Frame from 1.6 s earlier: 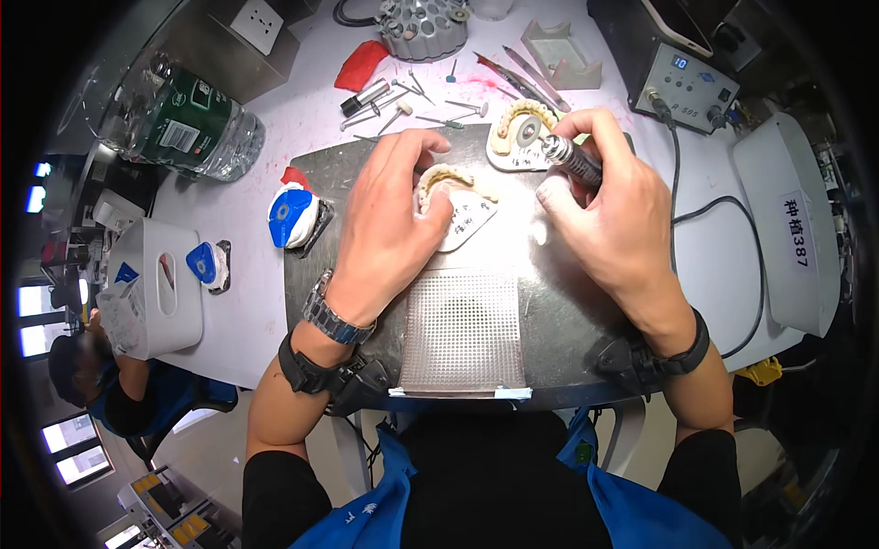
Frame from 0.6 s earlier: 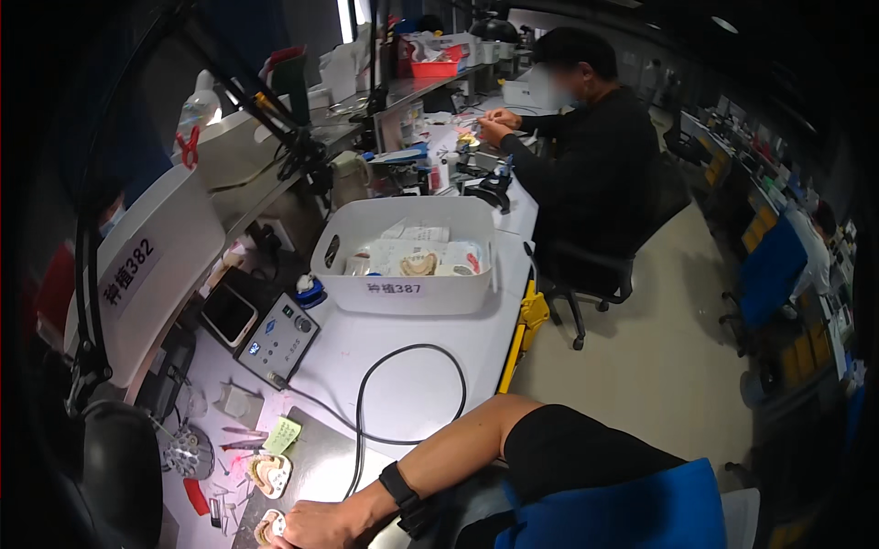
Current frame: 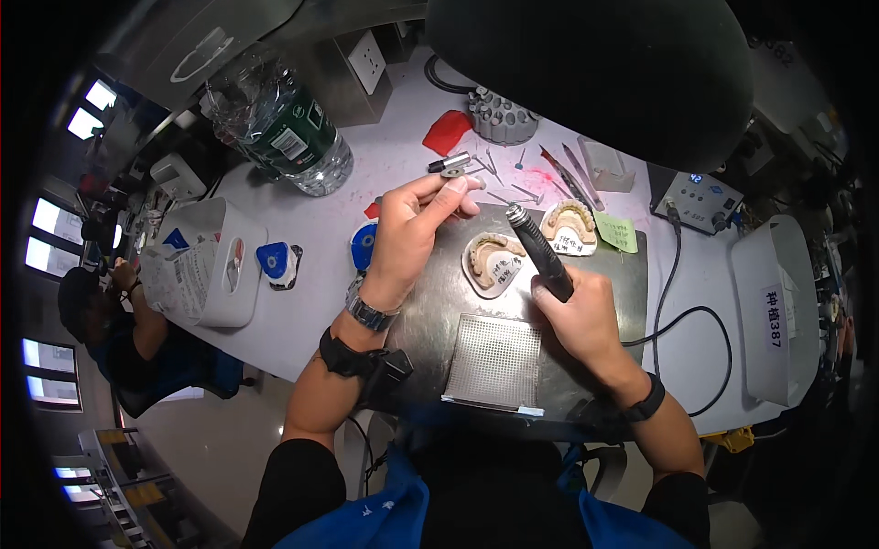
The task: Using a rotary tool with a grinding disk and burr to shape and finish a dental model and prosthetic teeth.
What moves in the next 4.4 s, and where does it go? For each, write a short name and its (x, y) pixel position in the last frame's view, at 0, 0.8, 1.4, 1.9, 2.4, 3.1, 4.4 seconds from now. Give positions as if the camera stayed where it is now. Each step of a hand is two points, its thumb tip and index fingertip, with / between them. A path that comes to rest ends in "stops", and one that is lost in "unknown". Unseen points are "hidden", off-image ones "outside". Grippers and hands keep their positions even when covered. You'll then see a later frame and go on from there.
black rotary handpiece: (541, 257) (575, 236) (572, 229) (572, 228) (536, 275) (532, 278) (574, 322)
thin grinding disk on a mandrel: (486, 194) (478, 221) stops
left hand: (451, 183)/(470, 185) (395, 239)/(397, 210) (442, 162)/(436, 163) (427, 167)/(427, 160) (480, 201)/(476, 167) (482, 215)/(470, 188) (519, 247)/(529, 232)
right hand: (542, 289)/(550, 293) (559, 264)/(573, 278) (560, 260)/(573, 272) (559, 259)/(571, 269) (532, 296)/(535, 241) (528, 303)/(535, 246) (535, 315)/(548, 239)

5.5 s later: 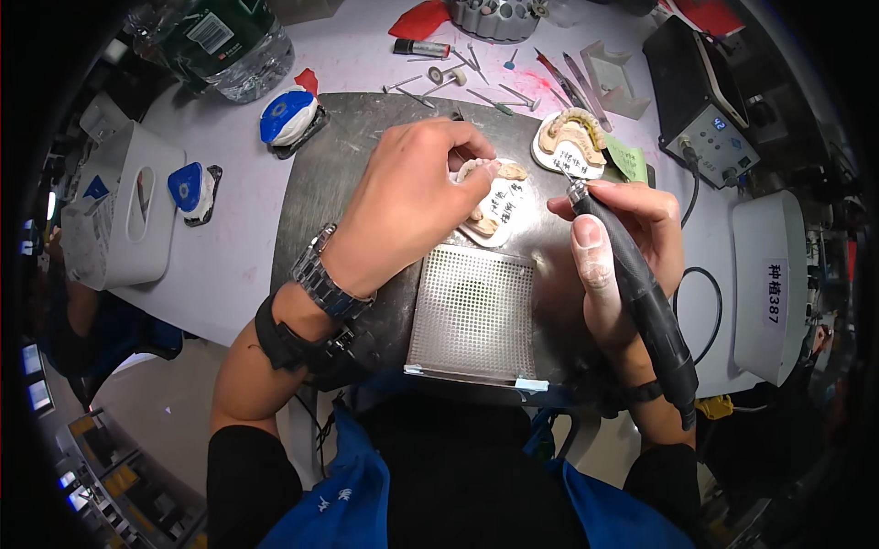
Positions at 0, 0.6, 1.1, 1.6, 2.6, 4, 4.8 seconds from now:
black rotary handpiece: (640, 294) (607, 271) (599, 262) (636, 317) (583, 344) (644, 321) (650, 316)
slender metal burr: (569, 178) hidden hidden hidden hidden (597, 206) (598, 204)
ivory prosthetic tooth bridge: (477, 170) hidden hidden hidden hidden (580, 200) (574, 195)
left hand: (489, 169)/(481, 153) (480, 165)/(476, 155) (477, 166)/(465, 166) (516, 162)/(517, 139) (477, 174)/(473, 137) (566, 218)/(566, 166) (556, 204)/(568, 168)
right hand: (576, 225)/(603, 187) (537, 198)/(552, 169) (539, 199)/(544, 174) (568, 236)/(597, 204) (536, 264)/(590, 227) (592, 276)/(634, 246) (604, 276)/(638, 243)

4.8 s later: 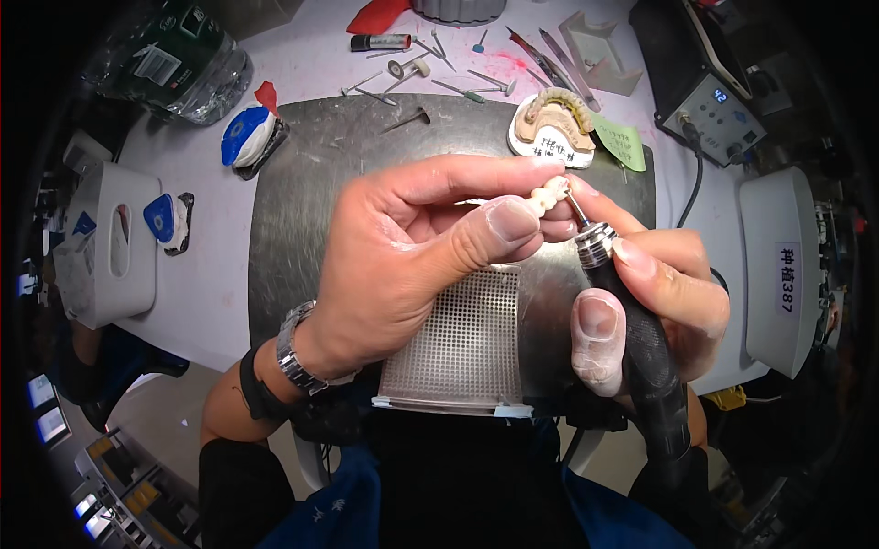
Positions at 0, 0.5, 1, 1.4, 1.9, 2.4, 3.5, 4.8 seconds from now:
black rotary handpiece: (644, 350) (632, 355) (645, 381) (670, 337) (659, 344) (655, 343) (653, 361) (613, 361)
slender metal burr: (577, 209) (556, 208) (553, 228) (580, 199) (572, 209) (571, 210) (591, 217) (548, 223)
ivory prosthetic tooth bridge: (548, 196) (529, 196) (510, 207) (545, 181) (544, 191) (543, 194) (562, 202) (528, 214)
left hand: (522, 212)/(540, 162) (509, 211)/(526, 175) (487, 208)/(512, 186) (509, 175)/(548, 157) (511, 186)/(551, 159) (506, 200)/(544, 161) (532, 210)/(560, 153) (509, 183)/(534, 165)
right hand: (588, 298)/(631, 258) (549, 282)/(594, 255) (564, 294)/(600, 261) (585, 285)/(628, 236) (595, 297)/(636, 244) (595, 303)/(635, 237) (607, 327)/(647, 266) (546, 323)/(601, 272)

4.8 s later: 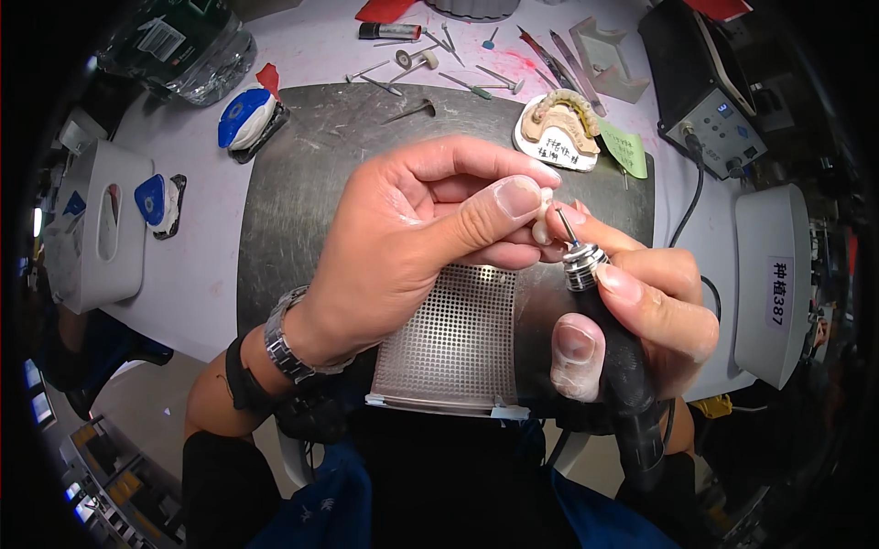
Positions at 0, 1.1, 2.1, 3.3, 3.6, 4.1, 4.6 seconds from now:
black rotary handpiece: (624, 368) (630, 361) (646, 349) (670, 360) (620, 368) (636, 368) (629, 367)
slender metal burr: (566, 226) (576, 222) (574, 214) (621, 211) (561, 232) (591, 229) (569, 226)
ivory prosthetic tooth bridge: (543, 215) (560, 202) (553, 196) (571, 189) (544, 204) (557, 208) (552, 208)
left hand: (528, 183)/(549, 167) (541, 228)/(553, 160) (536, 203)/(568, 163) (534, 177)/(570, 155) (527, 176)/(547, 162) (541, 233)/(558, 181) (532, 237)/(558, 185)
right hand: (557, 327)/(616, 279) (569, 318)/(624, 268) (594, 319)/(636, 260) (609, 323)/(669, 262) (553, 331)/(610, 281) (576, 337)/(642, 286) (562, 322)/(621, 275)

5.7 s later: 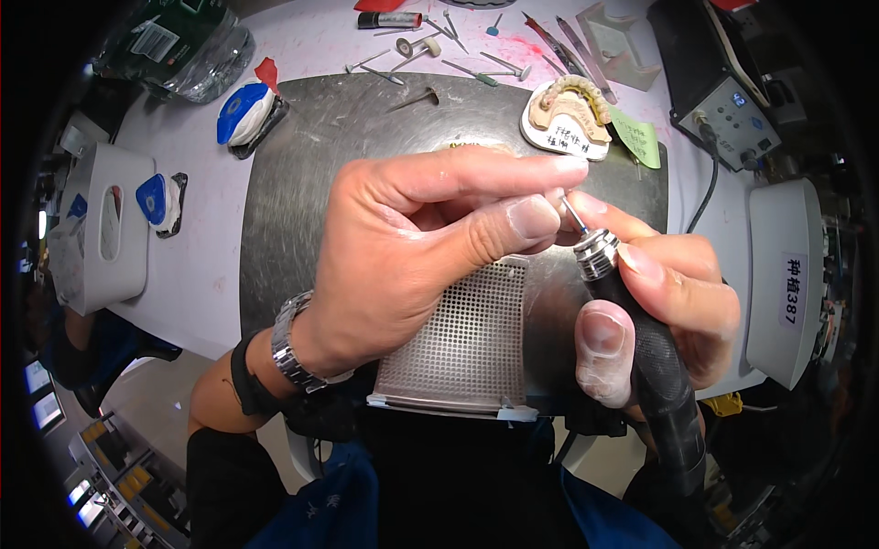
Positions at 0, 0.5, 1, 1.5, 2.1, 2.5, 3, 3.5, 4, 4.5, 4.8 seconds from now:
black rotary handpiece: (655, 361) (640, 366) (668, 358) (701, 292) (693, 293) (696, 296) (641, 368) (668, 375) (665, 368) (651, 371) (641, 372)
slender metal burr: (573, 214) (572, 220) (601, 208) (630, 130) (622, 128) (627, 135) (552, 201) (614, 218) (604, 213) (592, 221) (586, 219)
plaster dental arch model: (467, 151) (467, 151) (467, 151) (467, 151) (462, 180) (465, 174) (442, 144) stops
ivory prosthetic tooth bridge: (555, 198) (553, 201) (558, 193) (456, 139) hidden hidden hidden hidden hidden hidden hidden
ivory prosthetic tooth bridge: hidden hidden hidden hidden (435, 145) (451, 134) (498, 153) (575, 194) (578, 206) (570, 211) (567, 212)
left hand: (536, 215)/(559, 168) (531, 226)/(553, 177) (530, 206)/(554, 162) (456, 141)/(461, 121) (459, 166)/(454, 107) (459, 144)/(445, 124) (504, 210)/(501, 153) (547, 233)/(563, 150) (556, 254)/(576, 151) (548, 262)/(569, 165) (546, 263)/(569, 166)
right hand: (589, 317)/(639, 259) (570, 327)/(636, 274) (615, 336)/(674, 258) (666, 208)/(677, 158) (652, 208)/(665, 160) (655, 215)/(671, 167) (539, 299)/(624, 257) (568, 320)/(664, 280) (602, 321)/(669, 270) (580, 330)/(649, 276) (570, 328)/(639, 277)

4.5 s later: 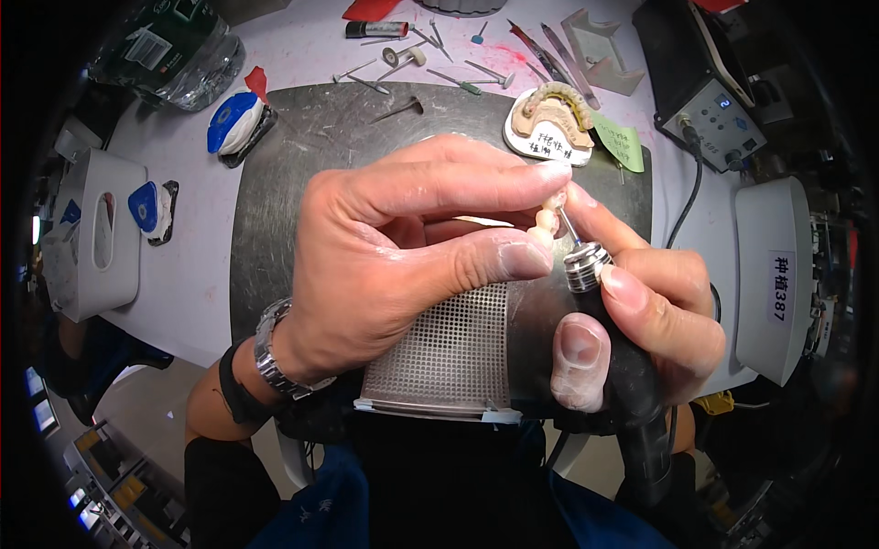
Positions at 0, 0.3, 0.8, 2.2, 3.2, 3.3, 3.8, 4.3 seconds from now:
black rotary handpiece: (630, 373) (621, 374) (661, 348) (666, 350) (659, 353) (659, 355) (663, 366) (649, 356)
slender metal burr: (569, 228) (563, 226) (576, 211) (586, 211) (586, 212) (587, 214) (591, 221) (575, 218)
ivory prosthetic tooth bridge: (548, 218) (545, 219) (544, 205) (543, 202) (544, 207) (547, 211) (557, 220) (528, 187)
left hand: (527, 268)/(547, 172) (526, 269)/(547, 174) (524, 232)/(548, 168) (525, 222)/(556, 174) (518, 239)/(545, 171) (519, 246)/(546, 171) (525, 248)/(555, 175) (501, 162)/(535, 148)
right hand: (560, 334)/(626, 280) (550, 332)/(616, 281) (603, 322)/(653, 253) (613, 321)/(656, 247) (614, 324)/(652, 254) (609, 331)/(650, 261) (601, 336)/(650, 267) (590, 340)/(650, 253)

